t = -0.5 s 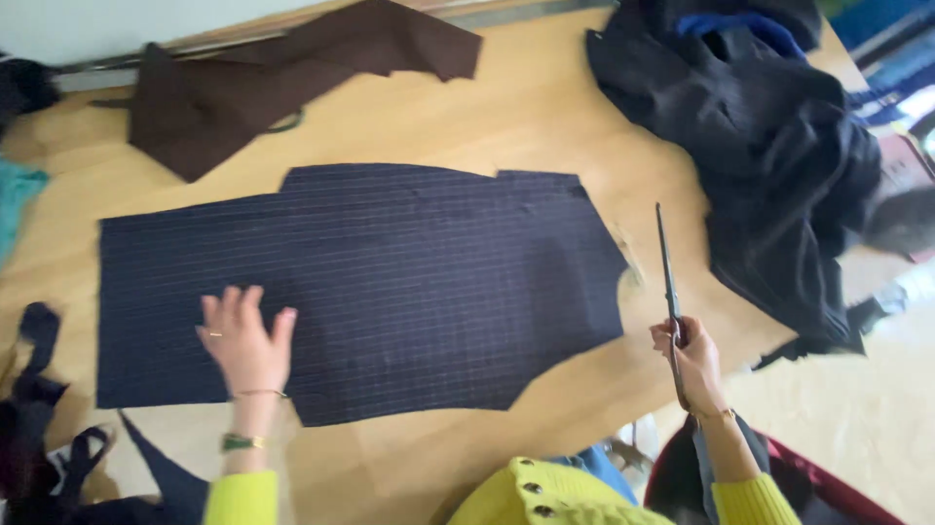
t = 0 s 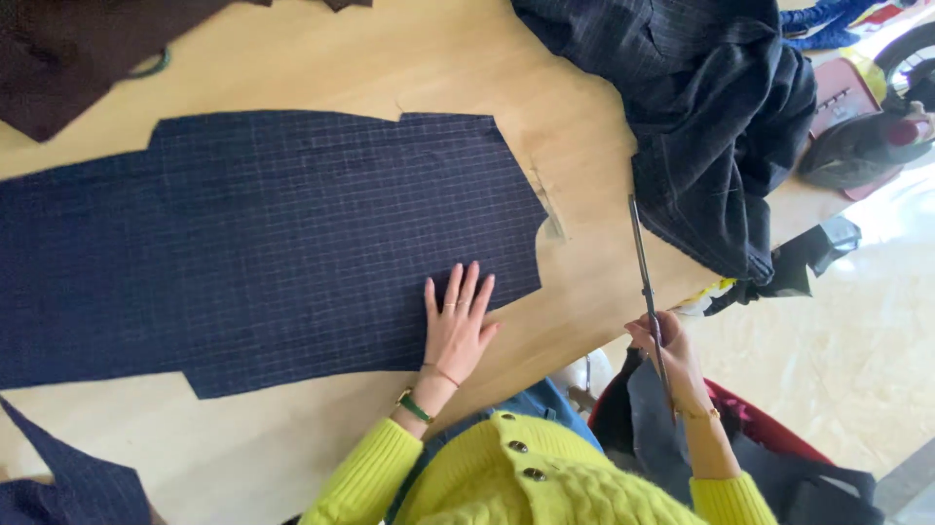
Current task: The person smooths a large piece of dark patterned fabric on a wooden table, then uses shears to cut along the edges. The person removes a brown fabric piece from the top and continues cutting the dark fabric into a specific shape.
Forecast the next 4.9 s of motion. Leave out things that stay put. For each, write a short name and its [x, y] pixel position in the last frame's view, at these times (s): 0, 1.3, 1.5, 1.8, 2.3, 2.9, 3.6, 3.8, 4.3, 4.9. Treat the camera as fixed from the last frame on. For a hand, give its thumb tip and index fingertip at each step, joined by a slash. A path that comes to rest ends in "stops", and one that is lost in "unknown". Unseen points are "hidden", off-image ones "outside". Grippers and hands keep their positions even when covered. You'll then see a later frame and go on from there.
large metal tailor's shears: [650, 306] [640, 256] [636, 256] [629, 258] [623, 262] [625, 269] [593, 279] [591, 276] [659, 282] [666, 287]
left hand: [498, 323]/[491, 277] [540, 294]/[544, 291] [538, 295]/[538, 292] [539, 294]/[538, 292] [540, 294]/[540, 293] [540, 296]/[540, 295] [543, 297]/[543, 296] [545, 298]/[545, 298] [490, 304]/[483, 295] [522, 307]/[503, 296]
right hand: [632, 327]/[639, 318] [676, 247]/[662, 272] [661, 254]/[649, 273] [651, 255]/[656, 268] [643, 261]/[656, 264] [639, 267]/[656, 269] [600, 281]/[610, 290] [601, 279]/[607, 286] [690, 290]/[656, 289] [700, 294]/[657, 294]

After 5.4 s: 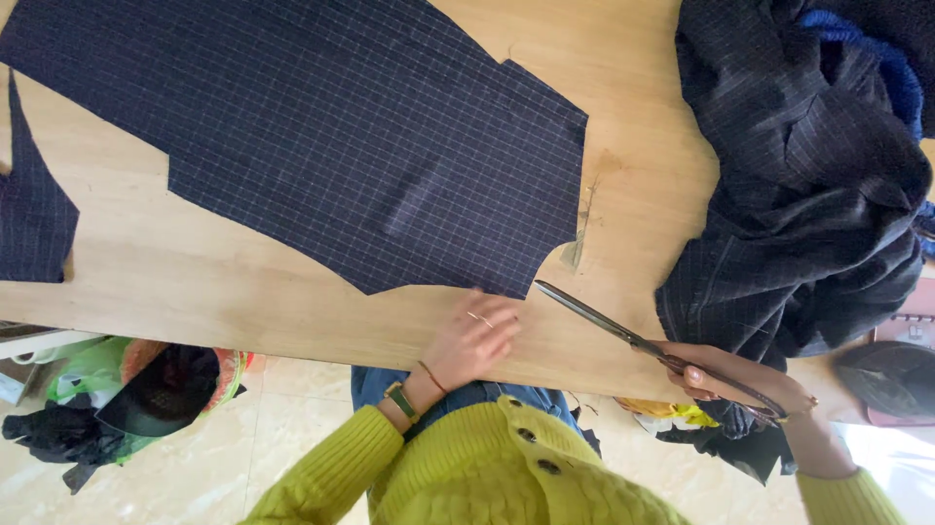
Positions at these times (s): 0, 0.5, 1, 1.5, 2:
large metal tailor's shears: [644, 346] [631, 335] [631, 338] [626, 337] [587, 330]
left hand: [513, 337]/[517, 320] [520, 312]/[517, 281] [503, 306]/[502, 284] [504, 339]/[502, 331] [480, 297]/[460, 285]
right hand: [682, 373]/[630, 355] [662, 364]/[616, 344] [662, 366]/[616, 343] [657, 364]/[609, 344] [627, 353]/[578, 344]

